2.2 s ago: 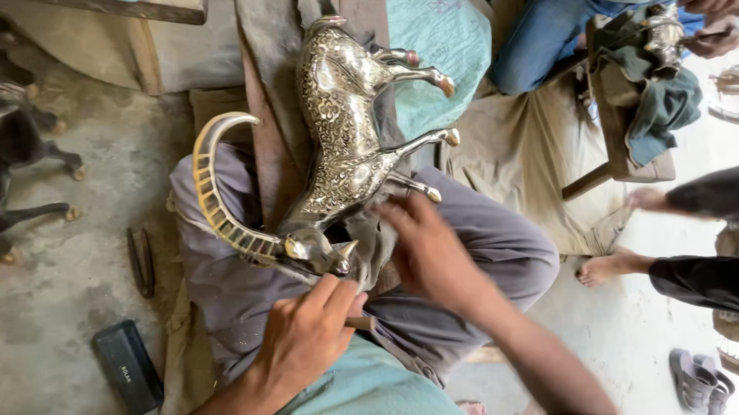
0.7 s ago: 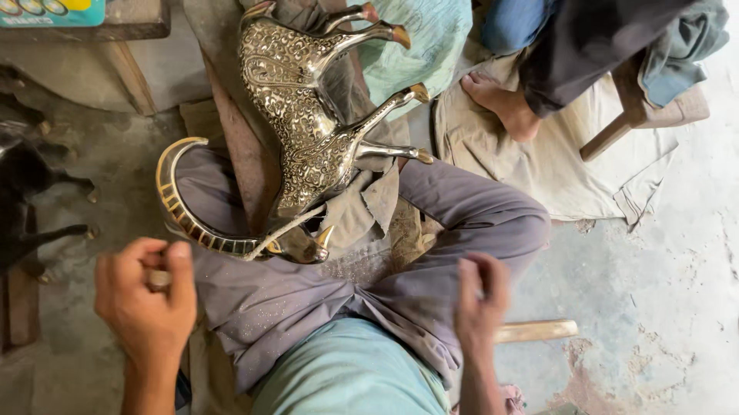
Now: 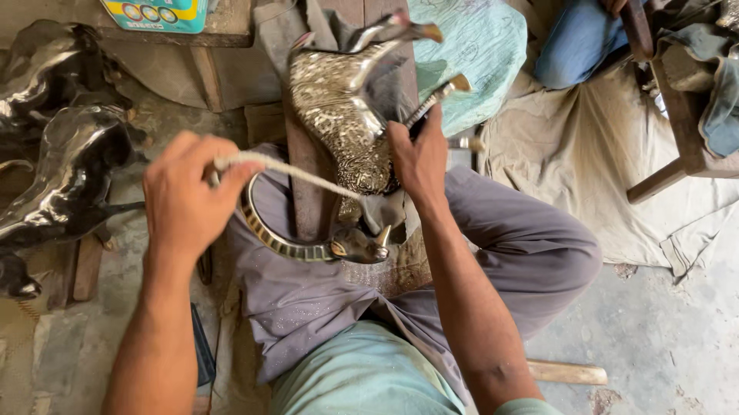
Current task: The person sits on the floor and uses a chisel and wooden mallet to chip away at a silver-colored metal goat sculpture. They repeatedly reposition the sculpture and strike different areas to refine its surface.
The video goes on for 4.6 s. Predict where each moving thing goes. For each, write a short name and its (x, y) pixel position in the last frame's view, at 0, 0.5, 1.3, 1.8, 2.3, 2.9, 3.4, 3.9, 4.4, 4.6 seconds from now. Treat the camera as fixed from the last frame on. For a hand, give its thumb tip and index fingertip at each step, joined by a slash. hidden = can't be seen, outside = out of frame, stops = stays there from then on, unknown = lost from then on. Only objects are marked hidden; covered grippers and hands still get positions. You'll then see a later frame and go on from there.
engraved silver metal goat sculpture: (346, 133) (346, 126) (365, 137) (365, 137) (370, 130) (384, 133) (384, 133) (388, 120) (399, 124) (398, 127)
small metal chisel: (214, 175) (392, 154) hidden hidden hidden (307, 213) (302, 153) hidden hidden hidden
off-white rope: (294, 173) (265, 183) (338, 200) (328, 213) (376, 148) (413, 136) (388, 110) (339, 129) (325, 170) (333, 171)
left hand: (258, 163)/(237, 158) (407, 169)/(393, 158) (425, 279)/(417, 234) (399, 270)/(419, 229) (390, 252)/(421, 226) (327, 192)/(320, 173) (328, 168)/(319, 136) (246, 136)/(254, 143) (251, 245)/(249, 227) (251, 247)/(245, 237)
right hand: (390, 115)/(429, 88) (411, 182)/(414, 159) (430, 212)/(441, 212) (413, 253)/(424, 251) (512, 90)/(488, 125) (548, 64)/(559, 103) (477, 20)/outside (429, 76)/(469, 59) (439, 64)/(458, 72) (439, 83)/(460, 72)

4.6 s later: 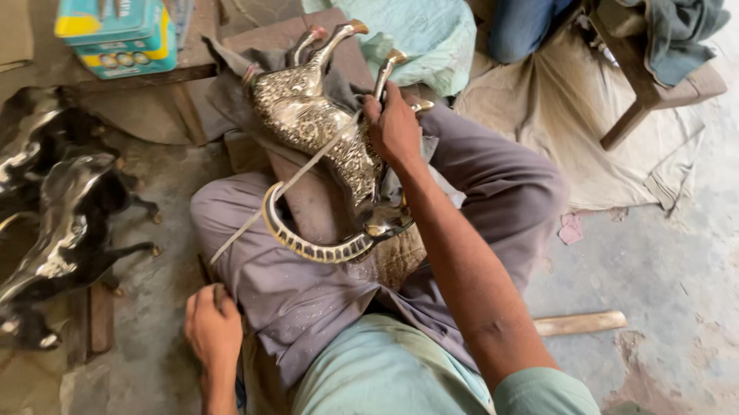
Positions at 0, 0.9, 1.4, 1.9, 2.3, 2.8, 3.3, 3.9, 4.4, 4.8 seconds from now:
engraved silver metal goat sculpture: (329, 129) (319, 143) stops
small metal chisel: hidden (223, 322) (209, 336) (149, 306) (243, 234) (342, 169) (406, 178) (403, 175) (401, 174) (399, 170)
thick wooden mallet bat: hidden hidden hidden hidden hidden (550, 270) (483, 191) (454, 188) (461, 189) (465, 188)
off-white rope: (289, 184) (320, 206) (320, 206) (348, 153) stops
left hand: (223, 271)/(217, 264) (239, 294)/(223, 290) (216, 316)/(202, 320) (177, 309)/(159, 314) (274, 231)/(244, 229) (365, 191)/(351, 161) (388, 189)/(403, 174) (382, 188)/(392, 174) (384, 187)/(389, 171) (382, 187)/(387, 171)
right hand: (359, 83)/(379, 70) (414, 114)/(410, 114) (371, 116)/(358, 114) (568, 207)/(573, 206) (488, 304)/(510, 293) (536, 288)/(548, 295) (450, 256)/(472, 237) (440, 254)/(459, 229) (432, 255)/(449, 230) (441, 242)/(460, 216)

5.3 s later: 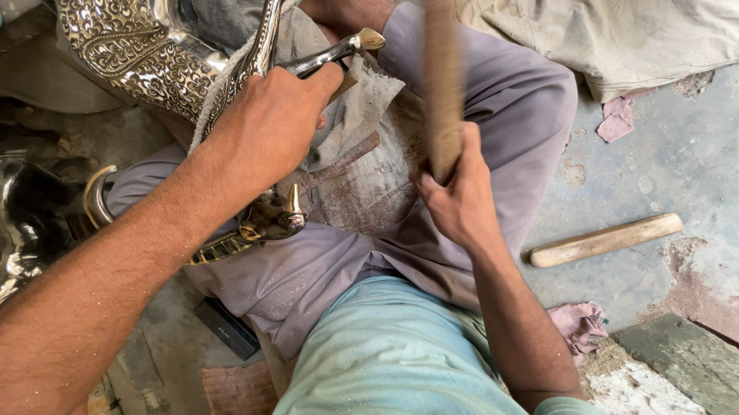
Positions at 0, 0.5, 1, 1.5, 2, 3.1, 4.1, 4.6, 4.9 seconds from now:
small metal chisel: (343, 85) (339, 87) (338, 95) (329, 102) (314, 110) (285, 131) hidden hidden hidden
thick wooden mallet bat: (443, 86) (393, 91) (438, 104) (425, 112) (379, 122) (347, 82) (323, 161) (312, 159) (284, 169)
left hand: (322, 113)/(326, 88) (326, 115)/(321, 91) (327, 124)/(318, 97) (325, 133)/(313, 101) (318, 138)/(305, 116) (285, 146)/(281, 121) (264, 158)/(263, 142) (263, 157)/(258, 141) (268, 156)/(263, 146)
right hand: (429, 177)/(444, 132) (428, 181)/(448, 140) (428, 184)/(450, 145) (438, 197)/(453, 158) (432, 188)/(448, 150) (400, 199)/(426, 148) (394, 186)/(396, 152) (399, 174)/(400, 144) (402, 175)/(397, 147)

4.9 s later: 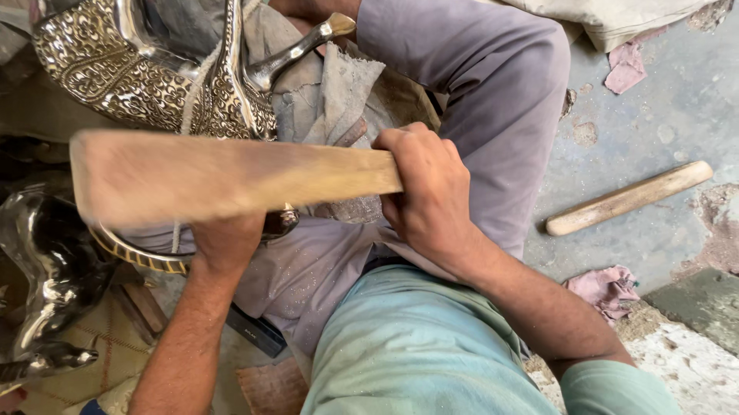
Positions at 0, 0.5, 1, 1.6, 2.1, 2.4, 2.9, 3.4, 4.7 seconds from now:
small metal chisel: hidden (256, 169) (248, 148) (253, 153) (255, 161) (257, 153) (258, 150) (191, 182) (255, 174)
thick wooden mallet bat: (266, 175) (286, 138) (292, 93) (316, 97) (277, 127) (316, 110) (297, 113) (415, 104) hidden
slim wooden mallet stick: (629, 198) (629, 198) (629, 198) (629, 198) (629, 198) (629, 198) (629, 198) (629, 198) (584, 114)
left hand: (257, 163)/(249, 154) (258, 159)/(246, 144) (263, 150)/(244, 142) (263, 160)/(248, 150) (270, 163)/(250, 145) (269, 165)/(252, 152) (268, 169)/(251, 143) (219, 194)/(194, 186) (267, 189)/(245, 163)
right hand: (388, 165)/(377, 138) (385, 152)/(371, 114) (388, 149)/(376, 106) (392, 154)/(381, 115) (391, 157)/(382, 128) (400, 162)/(385, 129) (392, 158)/(383, 127) (454, 171)/(464, 150) (530, 188)/(574, 158)

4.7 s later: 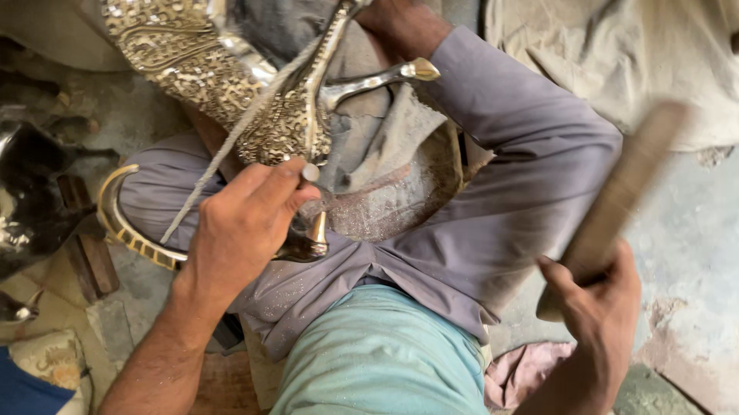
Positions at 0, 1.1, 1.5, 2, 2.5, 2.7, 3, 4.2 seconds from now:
small metal chisel: (306, 176) (314, 158) (316, 155) (321, 156) (318, 161) (312, 167) (317, 170) (318, 168)
slim wooden mallet stick: (612, 207) (431, 143) (408, 146) (483, 85) (396, 150) (375, 155) (413, 147) (460, 90)
right hand: (545, 258)/(590, 243) (467, 186)/(467, 120) (468, 177)/(470, 119) (482, 176)/(477, 119) (482, 169)/(482, 123) (478, 175)/(465, 121) (486, 177)/(480, 124) (501, 153)/(477, 104)

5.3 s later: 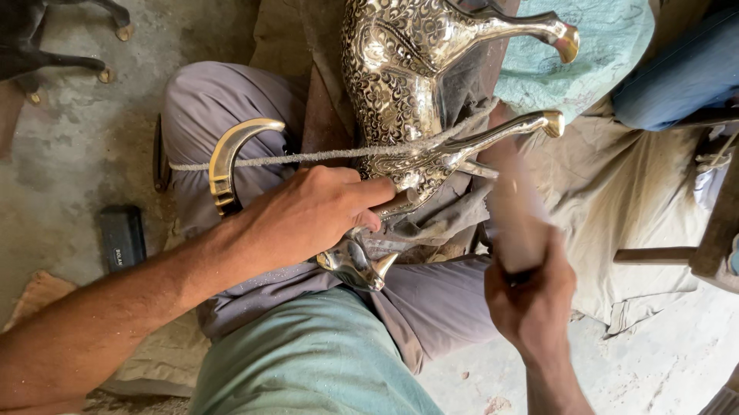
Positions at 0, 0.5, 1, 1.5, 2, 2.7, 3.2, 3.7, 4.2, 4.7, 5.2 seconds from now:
small metal chisel: (398, 201) (395, 195) (386, 200) (383, 200) (374, 197) (361, 207) (443, 147) (458, 61) (538, 65) (554, 106) (542, 103)
slim wooden mallet stick: (517, 213) (515, 212) (486, 214) (459, 204) (525, 186) (456, 238) (486, 271) (488, 265) (521, 233) (596, 180) (571, 193)
left hand: (366, 210)/(383, 200) (372, 218)/(380, 200) (367, 218)/(374, 202) (364, 216)/(373, 196) (355, 211)/(365, 195) (343, 211)/(357, 188) (435, 186)/(443, 150) (464, 97)/(467, 62) (530, 98)/(543, 59) (529, 126)/(565, 95) (519, 122)/(547, 96)
right hand: (506, 254)/(519, 223) (501, 251)/(516, 215) (501, 244)/(517, 211) (502, 244)/(518, 209) (505, 241)/(512, 205) (502, 273)/(511, 240) (443, 290)/(461, 284) (452, 278)/(478, 263) (479, 261)/(511, 242) (555, 238)/(606, 212) (547, 236)/(600, 213)

